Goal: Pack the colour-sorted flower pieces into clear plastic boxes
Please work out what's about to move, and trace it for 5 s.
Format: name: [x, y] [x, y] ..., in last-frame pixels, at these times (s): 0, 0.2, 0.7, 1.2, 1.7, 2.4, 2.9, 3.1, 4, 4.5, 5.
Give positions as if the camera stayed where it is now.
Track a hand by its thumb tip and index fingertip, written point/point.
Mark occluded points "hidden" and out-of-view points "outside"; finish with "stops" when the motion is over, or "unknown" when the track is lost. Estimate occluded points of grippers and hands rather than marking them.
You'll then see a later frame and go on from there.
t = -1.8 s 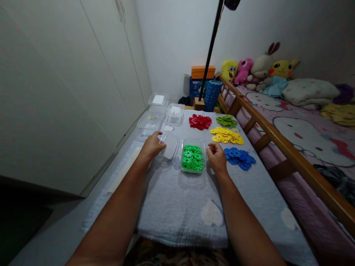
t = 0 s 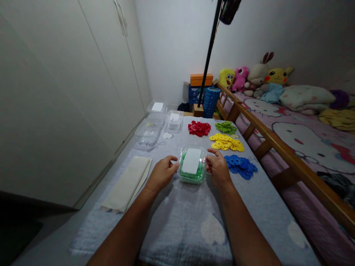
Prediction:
left hand: [178, 162]/[178, 161] [180, 163]/[178, 160] [179, 164]/[179, 159] [181, 163]/[181, 158] [182, 166]/[180, 159] [184, 168]/[178, 178] [186, 171]/[180, 185] [186, 171]/[180, 185] [186, 171]/[180, 184] [187, 171]/[180, 184] [188, 170]/[184, 172]
right hand: [206, 157]/[208, 150] [206, 155]/[206, 152] [202, 157]/[203, 154] [204, 158]/[204, 154] [200, 166]/[203, 154] [200, 167]/[204, 159] [202, 166]/[204, 159] [202, 166]/[204, 158] [202, 165]/[204, 157] [201, 166]/[203, 158] [207, 166]/[205, 162]

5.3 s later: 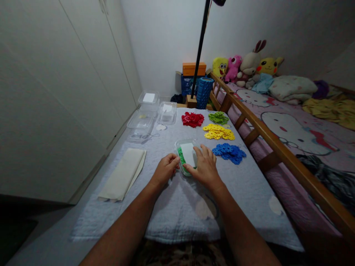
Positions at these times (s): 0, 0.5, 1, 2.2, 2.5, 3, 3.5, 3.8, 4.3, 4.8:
clear plastic box of green flower pieces: [188, 157] [188, 158] [175, 151] [164, 151] [166, 150] [184, 149] [230, 160] [241, 166] [243, 162] [261, 170]
pile of blue flower pieces: [229, 153] [229, 153] [223, 151] [188, 153] [192, 155] stops
left hand: [181, 158]/[179, 163] [181, 158]/[175, 161] [166, 152]/[161, 155] [152, 149]/[152, 144] [155, 150]/[153, 145] [172, 155]/[169, 142] [180, 161]/[181, 152] [181, 161]/[182, 153] [180, 159]/[179, 153] [179, 159]/[179, 153]
right hand: [185, 163]/[193, 148] [229, 144]/[235, 141] [223, 146]/[225, 144] [188, 148]/[189, 145] [182, 148]/[182, 144] [195, 149]/[194, 146] [243, 159]/[240, 156] [256, 166]/[252, 162] [230, 168]/[233, 159] [253, 176]/[254, 167]

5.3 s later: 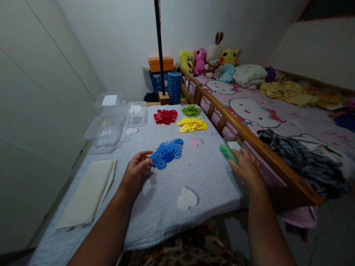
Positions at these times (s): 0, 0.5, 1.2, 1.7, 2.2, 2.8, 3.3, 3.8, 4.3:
left hand: [152, 160]/[152, 153] [151, 160]/[151, 153] [151, 160]/[151, 153] [145, 159]/[145, 153] [147, 159]/[146, 153] [147, 159]/[146, 154] [149, 159]/[149, 154] [129, 142]/[129, 136] [111, 138]/[112, 135]
right hand: [231, 159]/[231, 150] [231, 159]/[230, 151] [219, 157]/[221, 147] [184, 151]/[184, 141] [222, 143]/[218, 139] [214, 141]/[216, 132] [173, 144]/[175, 139] stops

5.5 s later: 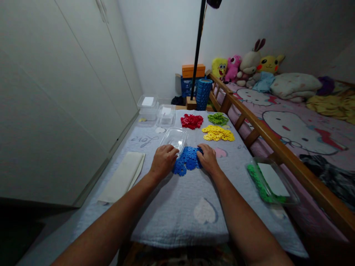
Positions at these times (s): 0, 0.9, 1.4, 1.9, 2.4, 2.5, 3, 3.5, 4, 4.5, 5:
left hand: [176, 155]/[179, 154] [183, 162]/[183, 160] [181, 161]/[173, 147] [181, 164]/[167, 142] [178, 159]/[166, 142] [176, 156]/[163, 141] [171, 153]/[165, 142] [169, 152]/[165, 142] [169, 151]/[165, 141] [166, 151]/[165, 142] [166, 151]/[165, 141]
right hand: [198, 151]/[195, 147] [189, 150]/[188, 146] [186, 138]/[186, 136] [186, 139]/[186, 134] [184, 140]/[186, 135] [184, 140]/[186, 134] [185, 139]/[185, 133] [185, 138]/[183, 132] [187, 136]/[184, 129] [183, 136]/[185, 127] [183, 146]/[186, 138]

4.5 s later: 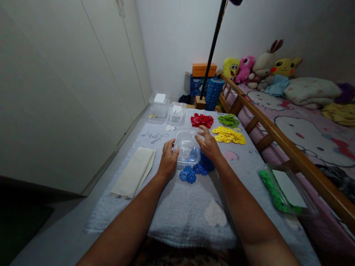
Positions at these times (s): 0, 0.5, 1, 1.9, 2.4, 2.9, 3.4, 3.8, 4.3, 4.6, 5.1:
left hand: [177, 149]/[177, 140] [177, 149]/[176, 139] [177, 149]/[176, 139] [176, 148]/[174, 137] [177, 147]/[173, 135] [175, 149]/[173, 151] [147, 138]/[144, 140] [164, 143]/[164, 141] [169, 148]/[171, 141] [170, 154]/[174, 146] [175, 161]/[181, 143]
right hand: [196, 136]/[197, 126] [195, 146]/[198, 137] [198, 144]/[199, 135] [197, 145]/[199, 136] [197, 147]/[195, 147] [197, 147]/[194, 146] [188, 159]/[188, 153] [189, 152]/[188, 155] [186, 155]/[187, 158] [191, 157]/[193, 163] [193, 159]/[194, 153]

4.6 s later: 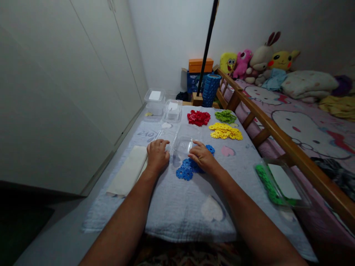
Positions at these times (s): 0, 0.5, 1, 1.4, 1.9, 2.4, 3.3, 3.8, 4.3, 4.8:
pile of blue flower pieces: [192, 163] [192, 163] [201, 160] [204, 156] [202, 163] [202, 163] [202, 163] [205, 158] [205, 155] [205, 154]
clear hinged plastic box without a label: [184, 145] [186, 144] [185, 144] [182, 144] [184, 147] [183, 148] [180, 151] stops
single blue flower piece: hidden hidden hidden hidden hidden [185, 153] [182, 163] stops
left hand: [166, 152]/[170, 143] [171, 159]/[177, 140] [174, 156]/[177, 155] [177, 160]/[177, 159] [178, 153]/[178, 152] [173, 147]/[167, 141] [170, 149]/[168, 140] [168, 149]/[167, 142] [171, 149]/[169, 143] [171, 148]/[168, 142]
right hand: [187, 154]/[189, 160] [189, 156]/[190, 150] [180, 180]/[179, 178] [192, 168]/[189, 167] [201, 158]/[198, 158] [188, 148]/[186, 150] [201, 149]/[197, 145] [189, 167]/[189, 158] [197, 161]/[196, 150] [199, 160]/[200, 160]

